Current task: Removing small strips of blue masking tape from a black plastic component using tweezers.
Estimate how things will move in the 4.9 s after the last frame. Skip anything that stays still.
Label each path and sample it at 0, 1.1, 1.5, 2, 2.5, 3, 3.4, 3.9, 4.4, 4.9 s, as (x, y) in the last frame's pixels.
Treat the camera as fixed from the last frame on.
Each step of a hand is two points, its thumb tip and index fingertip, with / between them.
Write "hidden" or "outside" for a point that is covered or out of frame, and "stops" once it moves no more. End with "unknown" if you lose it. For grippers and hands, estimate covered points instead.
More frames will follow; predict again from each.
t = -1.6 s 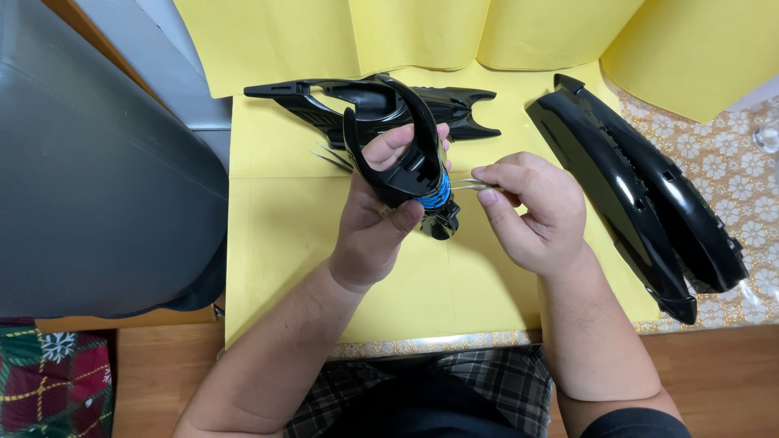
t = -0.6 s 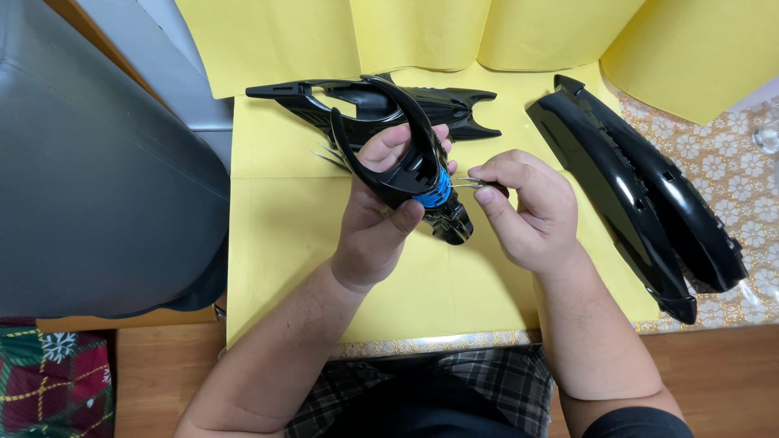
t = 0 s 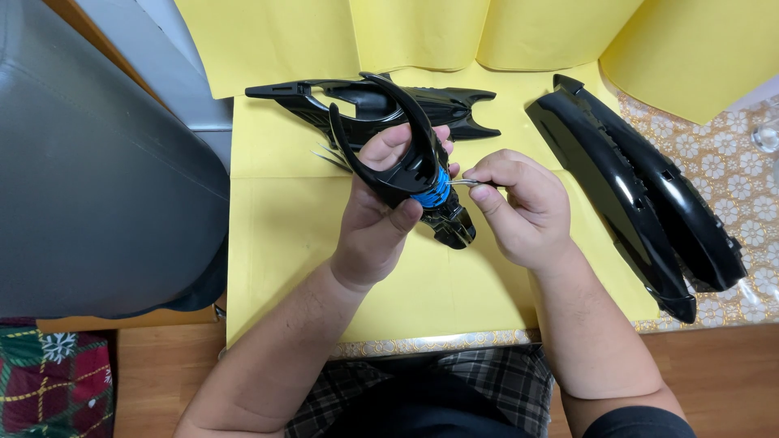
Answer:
black two-pronged plastic component with blue tape: (427, 190) (436, 196) (440, 202) stops
silver curved-tip tweezers: (482, 184) (514, 203) (500, 230) (498, 239) (490, 244) (494, 242) (489, 247) (489, 251) (492, 249) (494, 246)
left hand: (418, 205)/(408, 129) (446, 220)/(413, 123) (456, 225)/(424, 141) (450, 227)/(417, 150) (450, 227)/(414, 146) (453, 232)/(422, 151) (453, 233)/(425, 149) (451, 236)/(427, 151) (456, 236)/(436, 150) (452, 232)/(429, 146)
right hand: (475, 184)/(468, 178) (478, 210)/(483, 186) (470, 206)/(465, 203) (474, 204)/(465, 212) (472, 209)/(464, 214) (475, 211)/(465, 212) (479, 214)/(469, 211) (478, 218)/(468, 214) (478, 216)/(468, 211) (482, 211)/(469, 209)

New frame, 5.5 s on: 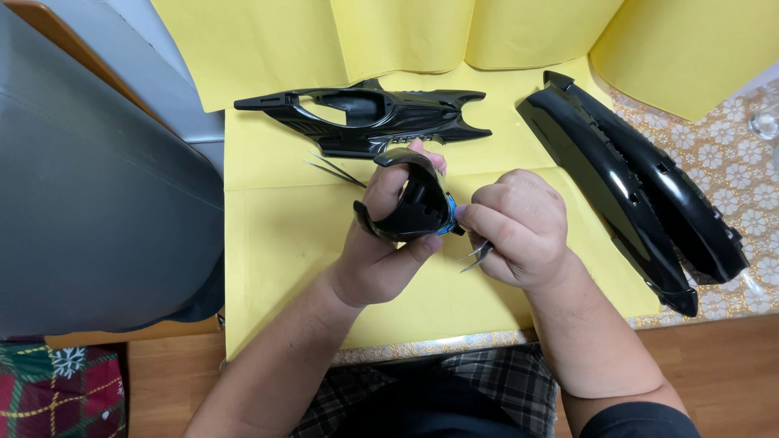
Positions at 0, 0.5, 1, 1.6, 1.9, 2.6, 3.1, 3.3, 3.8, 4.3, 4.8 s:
black two-pronged plastic component with blue tape: (428, 211) (431, 209) (430, 210) (429, 214) (440, 211) (448, 218) (455, 217) (457, 219) (456, 228) stops
silver curved-tip tweezers: (483, 249) (486, 250) (504, 251) (499, 189) (502, 170) (498, 189) (516, 181) (521, 183) (510, 196) stops
left hand: (442, 234)/(415, 151) (440, 233)/(416, 147) (439, 232)/(422, 143) (412, 211)/(418, 154) (418, 197)/(420, 142) (430, 194)/(429, 134) (442, 196)/(445, 138) (434, 198)/(441, 140) (438, 228)/(441, 158) (431, 228)/(442, 156) (432, 229)/(443, 153)
right hand: (468, 216)/(456, 214) (474, 218)/(460, 219) (479, 228)/(464, 229) (463, 185)/(469, 170) (460, 178)/(460, 155) (452, 193)/(468, 169) (461, 191)/(473, 161) (462, 197)/(474, 164) (452, 209)/(467, 178) stops

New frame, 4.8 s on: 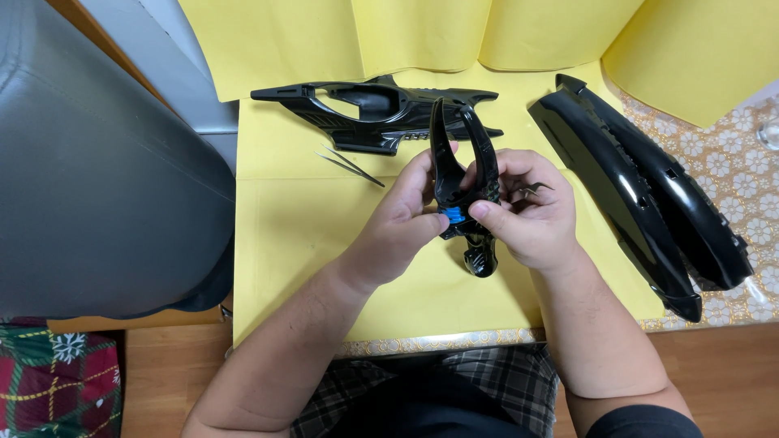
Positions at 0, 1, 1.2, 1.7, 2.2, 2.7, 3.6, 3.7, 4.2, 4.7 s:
black two-pronged plastic component with blue tape: (466, 223) (463, 224) (473, 205) (473, 204) (428, 173) (428, 233) (418, 250) (418, 250) (431, 245) (433, 230)
silver curved-tip tweezers: (523, 191) (521, 192) (547, 174) (546, 177) (538, 147) (602, 89) (531, 109) (526, 108) (522, 115) (533, 114)
left hand: (444, 221)/(457, 147) (444, 218)/(455, 144) (444, 205)/(469, 145) (477, 233)/(454, 144) (442, 193)/(415, 107) (443, 252)/(446, 214) (380, 184)/(384, 176) (395, 183)/(398, 184) (439, 279)/(447, 227) (436, 254)/(437, 223)
right hand: (463, 201)/(481, 171) (461, 199)/(479, 171) (486, 183)/(501, 154) (509, 182)/(514, 144) (525, 149)/(551, 105) (597, 94)/(583, 82) (528, 116)/(515, 110) (528, 118)/(513, 110) (522, 117)/(515, 105) (528, 120)/(543, 93)

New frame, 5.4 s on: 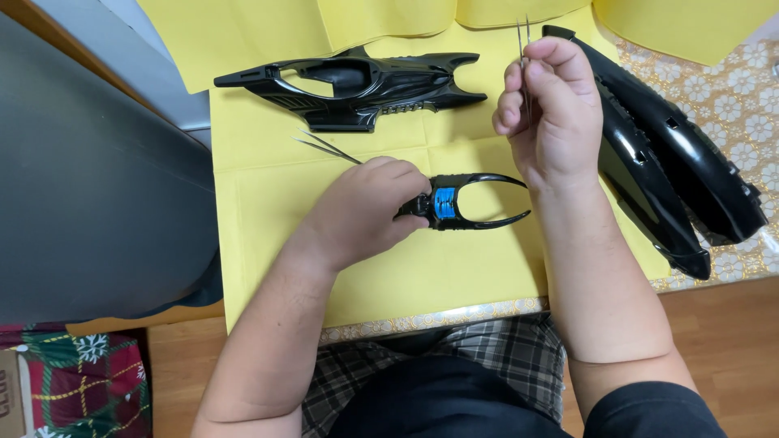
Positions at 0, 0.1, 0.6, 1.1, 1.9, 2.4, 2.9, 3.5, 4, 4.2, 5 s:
black two-pronged plastic component with blue tape: (421, 203) (421, 202) (410, 194) (404, 198) (417, 192) (424, 216) (421, 201) (434, 151) (431, 146) (430, 147) (390, 136)
silver curved-tip tweezers: (526, 73) (539, 75) (580, 82) (487, 120) (460, 145) (460, 170) (463, 167) (515, 134) (494, 145) (503, 152) (476, 159)
left hand: (422, 224)/(418, 201) (426, 220)/(419, 198) (408, 212)/(415, 154) (390, 211)/(411, 165) (382, 189)/(397, 194) (410, 224)/(410, 209) (413, 210)/(419, 192) (449, 171)/(397, 107) (413, 151)/(434, 131) (408, 143)/(435, 130) (382, 146)/(406, 136)
right hand: (528, 67)/(533, 57) (552, 73)/(539, 41) (561, 94)/(534, 87) (474, 133)/(462, 128) (453, 157)/(448, 143) (455, 174)/(444, 169) (468, 161)/(447, 162) (527, 127)/(505, 119) (507, 133)/(487, 129) (538, 127)/(517, 128) (483, 147)/(479, 141)

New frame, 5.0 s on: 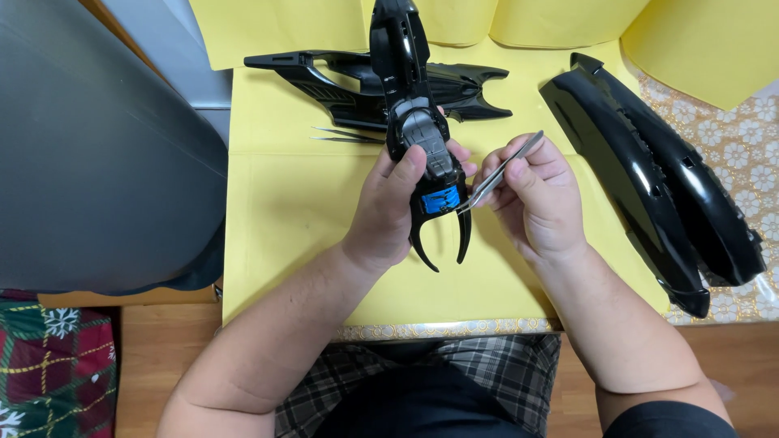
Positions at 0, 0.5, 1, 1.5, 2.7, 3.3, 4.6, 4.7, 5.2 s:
silver curved-tip tweezers: (503, 172) (503, 167) (507, 165) (506, 166) (509, 167) (503, 170) (523, 157) (518, 159) (511, 168)
left hand: (420, 145)/(440, 139) (423, 143)/(439, 139) (424, 148)/(431, 139) (429, 153)/(433, 142) (431, 152)/(434, 140) (439, 158)/(437, 140) (431, 156)/(432, 134) (429, 154)/(430, 132) (421, 157)/(426, 143)
right hand: (512, 160)/(507, 154) (512, 155)/(510, 150) (514, 153)/(515, 147) (510, 154)/(513, 149) (515, 157)/(516, 151) (504, 165)/(511, 158) (542, 145)/(530, 141) (536, 143)/(519, 141) (504, 173)/(504, 156)

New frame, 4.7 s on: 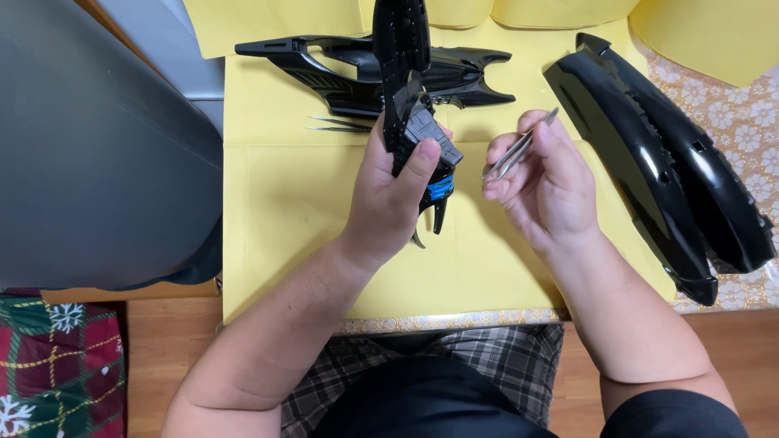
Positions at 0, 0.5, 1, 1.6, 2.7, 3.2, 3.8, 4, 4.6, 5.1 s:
silver curved-tip tweezers: (521, 146) (514, 156) (513, 158) (511, 160) (509, 157) stops
left hand: (428, 143)/(429, 120) (420, 146)/(424, 131) (427, 146)/(426, 126) (424, 148)/(420, 114) (428, 145)/(417, 100) stops
right hand: (540, 129)/(521, 127) (506, 162)/(506, 144) (496, 167)/(503, 147) (492, 167)/(500, 149) (495, 163)/(500, 150) (493, 163)/(498, 150) (489, 161)/(492, 156) (487, 163)/(489, 155) (499, 158)/(500, 151) (494, 158)/(494, 152)

